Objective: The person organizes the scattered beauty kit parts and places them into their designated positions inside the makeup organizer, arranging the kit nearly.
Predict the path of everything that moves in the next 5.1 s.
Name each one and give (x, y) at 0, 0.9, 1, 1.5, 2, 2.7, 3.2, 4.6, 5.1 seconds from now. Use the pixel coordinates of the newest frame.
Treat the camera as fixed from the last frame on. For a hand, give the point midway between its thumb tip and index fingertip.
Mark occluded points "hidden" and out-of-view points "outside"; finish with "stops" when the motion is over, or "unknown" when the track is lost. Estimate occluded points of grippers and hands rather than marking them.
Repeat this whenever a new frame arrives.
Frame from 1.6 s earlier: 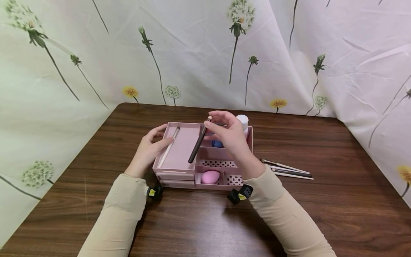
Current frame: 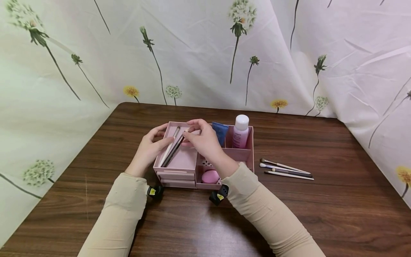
right hand: (176, 129) (174, 131) (174, 132) (182, 137) (196, 143) (211, 144) (225, 138) (256, 136) (256, 147)

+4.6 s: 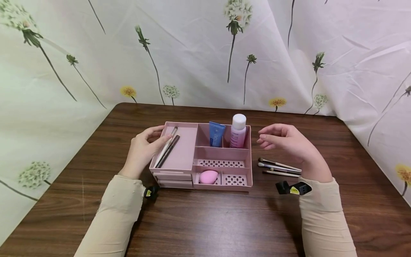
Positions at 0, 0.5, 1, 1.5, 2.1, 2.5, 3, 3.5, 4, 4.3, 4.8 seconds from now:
pale lavender makeup brush: (283, 169) (283, 169) (283, 169) (283, 169) (283, 169) (283, 170) (283, 168) (281, 166) (278, 164) (275, 161) (270, 157)
right hand: (253, 136) (253, 146) (254, 153) (256, 158) (257, 163) (257, 164) (257, 163) (255, 161) (252, 154) (251, 148) (247, 144)

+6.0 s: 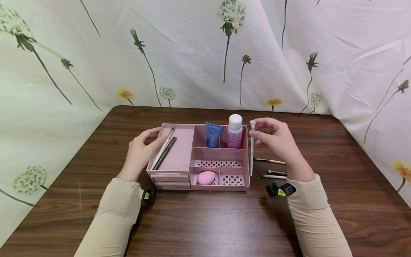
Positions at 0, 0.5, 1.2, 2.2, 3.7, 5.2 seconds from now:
pale lavender makeup brush: (252, 150) (249, 149) (239, 152) (227, 154) (206, 147) (178, 143)
right hand: (242, 129) (240, 128) (232, 131) (226, 131) (211, 125) (180, 121)

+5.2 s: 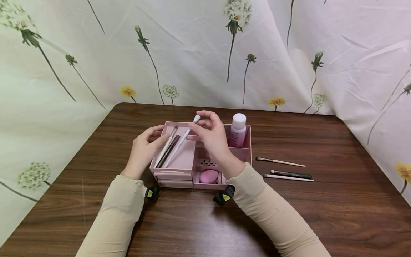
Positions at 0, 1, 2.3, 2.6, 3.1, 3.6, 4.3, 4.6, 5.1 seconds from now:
pale lavender makeup brush: (182, 141) (177, 147) stops
right hand: (184, 119) (174, 126) (187, 144) (192, 147) (204, 144) (221, 132) (239, 122) (246, 120) (254, 119)

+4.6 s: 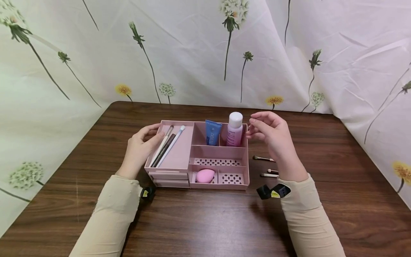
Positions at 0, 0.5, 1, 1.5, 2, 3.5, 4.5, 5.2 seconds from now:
beige makeup brush with brown bristles: (273, 160) (273, 160) (273, 160) (273, 160) (273, 160) (278, 160) (277, 155) (272, 145)
right hand: (243, 119) (251, 118) (247, 121) (246, 124) (253, 127) (261, 158) (260, 153) (258, 138)

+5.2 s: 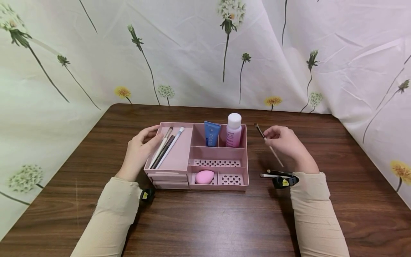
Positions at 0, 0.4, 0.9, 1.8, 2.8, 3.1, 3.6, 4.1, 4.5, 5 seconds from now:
beige makeup brush with brown bristles: (269, 145) (263, 142) (253, 136) (241, 135) (204, 145) (191, 142) (183, 142) (179, 140) (177, 143) (177, 145)
right hand: (256, 139) (252, 135) (245, 129) (234, 125) (202, 133) (191, 131) (181, 131) (178, 129) (178, 128) (169, 138)

